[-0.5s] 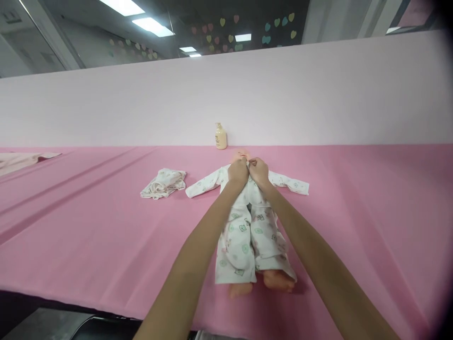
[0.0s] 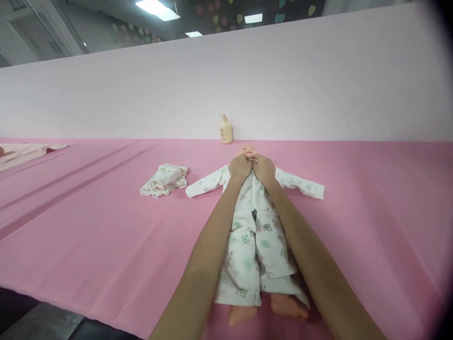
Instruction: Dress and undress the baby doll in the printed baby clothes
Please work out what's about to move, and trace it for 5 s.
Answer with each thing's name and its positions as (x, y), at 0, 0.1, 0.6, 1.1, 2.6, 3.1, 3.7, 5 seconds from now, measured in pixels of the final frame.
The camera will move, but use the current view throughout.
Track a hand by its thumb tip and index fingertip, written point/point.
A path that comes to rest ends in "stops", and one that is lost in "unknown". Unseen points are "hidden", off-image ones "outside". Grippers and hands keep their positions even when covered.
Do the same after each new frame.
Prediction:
left hand: (251, 160)/(250, 160) (250, 162)/(250, 161) (252, 162)/(251, 166) (252, 162)/(254, 165) (254, 169)/(252, 160) (251, 169)/(252, 157) (253, 164)/(256, 156) (253, 182)/(258, 172)
right hand: (255, 160)/(250, 158) (255, 161)/(251, 159) (255, 162)/(253, 161) (255, 161)/(252, 161) (260, 170)/(253, 161) (259, 171)/(256, 161) (254, 162)/(254, 154) (263, 186)/(261, 184)

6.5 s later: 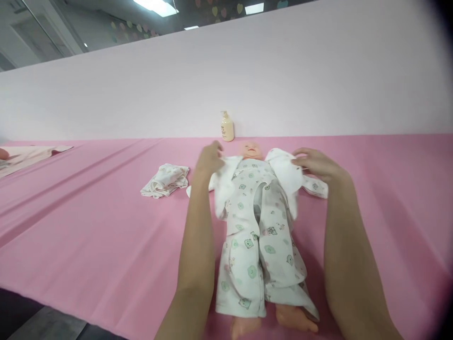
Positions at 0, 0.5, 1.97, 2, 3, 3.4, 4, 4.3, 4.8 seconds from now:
printed baby shirt: (256, 179) (258, 190) stops
printed baby pants: (260, 243) (262, 239) (266, 249) (266, 250) (264, 262) (263, 275) (266, 284) (269, 292) (270, 307)
left hand: (222, 164)/(225, 153) (256, 165)/(256, 160) (262, 233)/(253, 228) (262, 233)/(252, 228) outside/(271, 273) outside/(270, 312) outside/(268, 316) outside outside
right hand: (293, 166)/(290, 159) (264, 161)/(257, 162) (277, 218)/(280, 233) (277, 219)/(280, 234) (277, 324)/(286, 279) (280, 328)/(290, 297) outside/(280, 334) outside outside

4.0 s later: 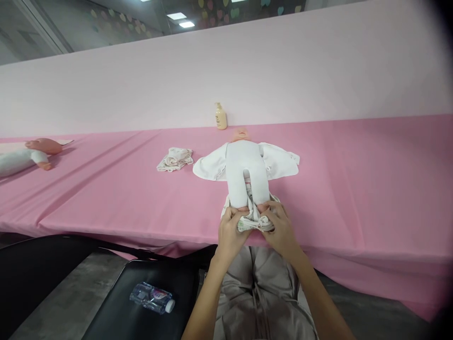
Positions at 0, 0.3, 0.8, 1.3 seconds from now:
printed baby pants: (253, 216) (254, 220) (256, 228) (260, 249)
left hand: (254, 224)/(251, 214) (248, 225)/(250, 228) (236, 230)/(237, 240) (243, 248)/(246, 243)
right hand: (260, 221)/(257, 218) (262, 223)/(263, 229) (270, 232)/(275, 238) (275, 259)/(276, 252)

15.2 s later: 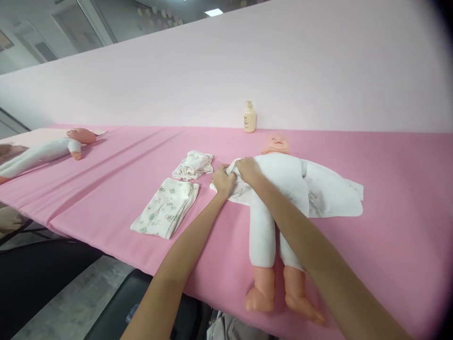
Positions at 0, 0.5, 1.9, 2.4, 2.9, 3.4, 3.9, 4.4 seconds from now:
baby doll: (278, 189) (279, 188) (281, 188) (282, 188) (284, 188) (286, 188) (284, 184) (267, 168)
printed baby shirt: (292, 186) (292, 186) (293, 186) (287, 187) (293, 189) (294, 188) (306, 186) (316, 185)
left hand: (232, 173)/(231, 167) (228, 177)/(230, 166) (236, 173)/(236, 171) (253, 165)/(253, 164) unknown
right hand: (242, 169)/(239, 167) (238, 172)/(238, 166) (241, 170)/(240, 161) (317, 157)/(322, 152) (307, 168)/(305, 162) (305, 165)/(301, 163) (319, 162)/(314, 161) (343, 165)/(347, 161)

